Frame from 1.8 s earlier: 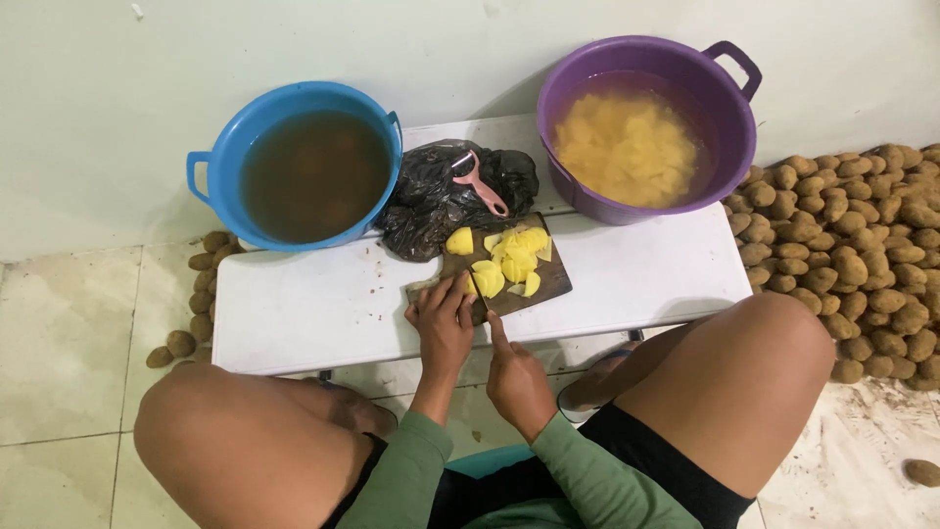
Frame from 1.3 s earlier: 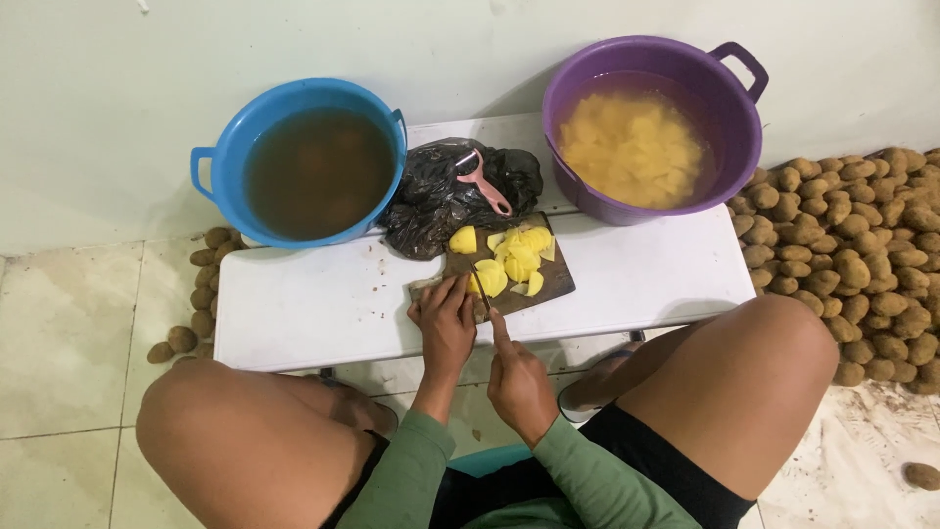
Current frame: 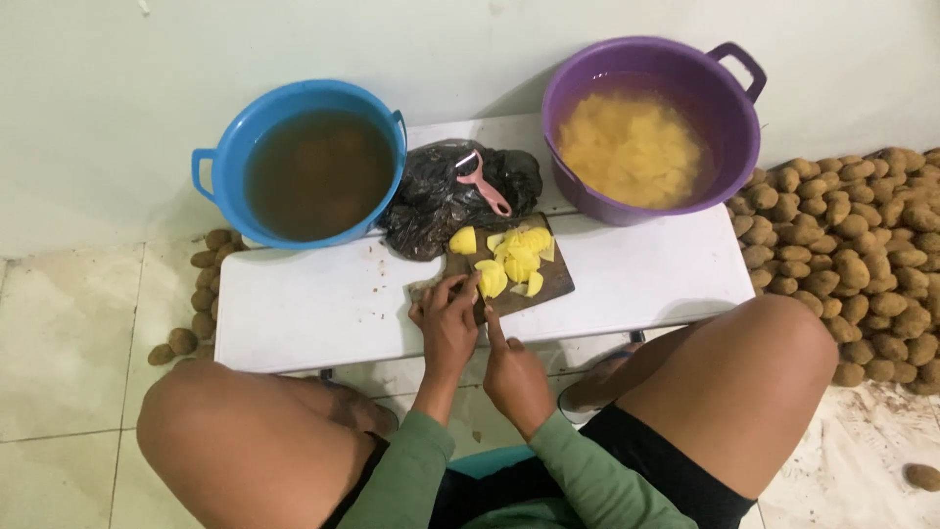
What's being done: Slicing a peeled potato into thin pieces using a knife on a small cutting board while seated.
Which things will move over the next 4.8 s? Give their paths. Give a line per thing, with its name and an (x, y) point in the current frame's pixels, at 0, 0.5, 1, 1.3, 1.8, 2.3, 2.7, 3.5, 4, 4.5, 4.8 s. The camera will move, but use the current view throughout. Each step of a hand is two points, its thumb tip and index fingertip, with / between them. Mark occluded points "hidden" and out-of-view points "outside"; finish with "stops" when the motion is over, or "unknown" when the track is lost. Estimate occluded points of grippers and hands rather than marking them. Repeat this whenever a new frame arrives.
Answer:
kitchen knife: (485, 300) (490, 310) (490, 304) (484, 304) (479, 301) (486, 304) (491, 319) (486, 302) (484, 304) (483, 300) (489, 315)
right hand: (500, 360)/(491, 311) (509, 373)/(506, 329) (504, 368)/(504, 321) (501, 366)/(494, 320) (498, 363)/(488, 313) (502, 362)/(493, 312) (507, 385)/(507, 341) (499, 360)/(496, 315) (497, 359)/(490, 312) (495, 352)/(489, 308) (498, 371)/(498, 327)

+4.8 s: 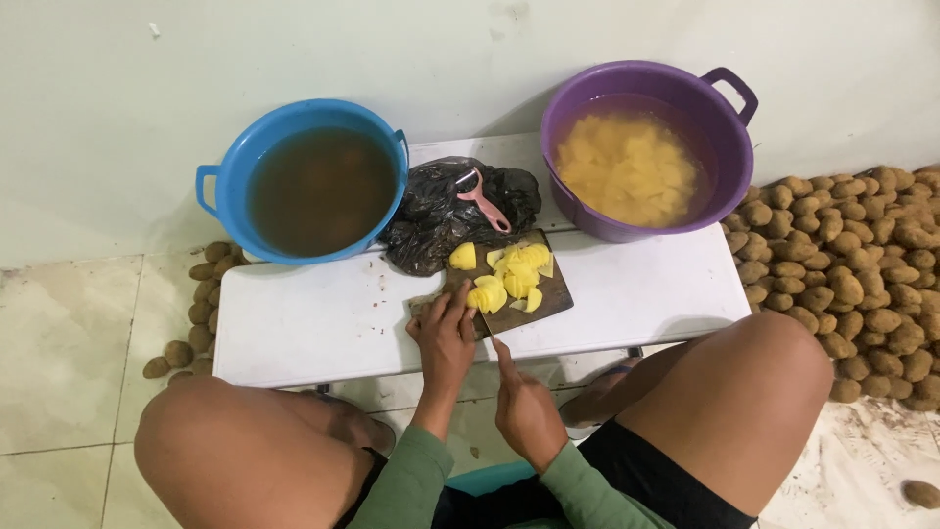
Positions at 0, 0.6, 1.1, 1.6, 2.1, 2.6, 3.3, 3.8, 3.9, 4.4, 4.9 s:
left hand: (468, 313)/(467, 282) (468, 313)/(467, 295) (466, 312)/(470, 301) (467, 309)/(468, 298) (464, 311)/(465, 296) (464, 311)/(470, 294) (466, 313)/(470, 295) (466, 313)/(472, 302) (465, 314)/(472, 301) (465, 313)/(472, 304) (471, 305)/(468, 293)

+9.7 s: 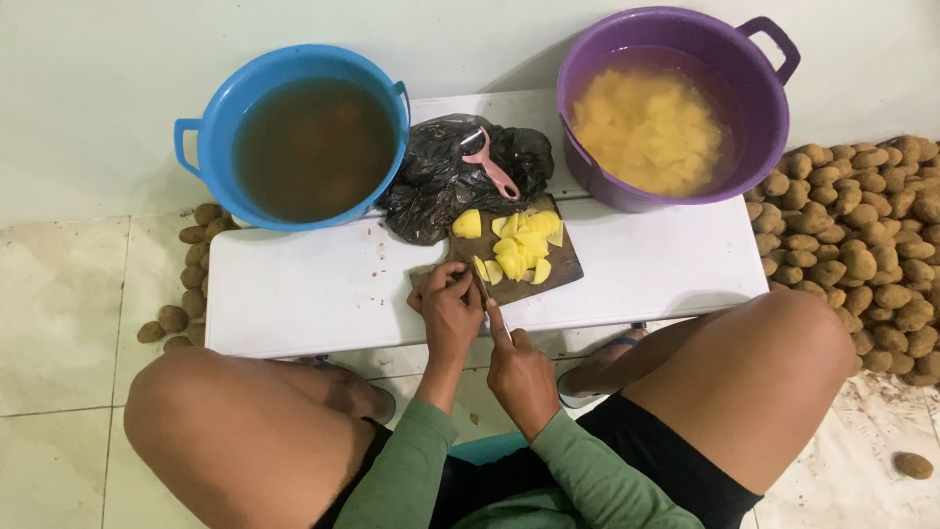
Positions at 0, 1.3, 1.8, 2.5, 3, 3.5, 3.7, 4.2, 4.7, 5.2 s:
kitchen knife: (485, 291) (482, 290) (485, 284) (491, 289) (484, 292) (486, 286) (493, 289) (507, 313) (512, 291) (511, 323)
left hand: (474, 280)/(473, 273) (471, 279)/(471, 272) (475, 279)/(474, 267) (474, 277)/(473, 268) (473, 279)/(473, 273) (476, 276)/(475, 268) (477, 276)/(476, 268) (474, 281)/(478, 268) (493, 287)/(474, 253) (466, 264)/(456, 239)
right hand: (503, 349)/(491, 304) (501, 350)/(491, 302) (499, 343)/(493, 294) (510, 350)/(501, 304) (500, 352)/(491, 304) (497, 348)/(493, 299) (511, 347)/(508, 299) (517, 367)/(514, 327) (525, 347)/(521, 310) (533, 385)/(536, 344)

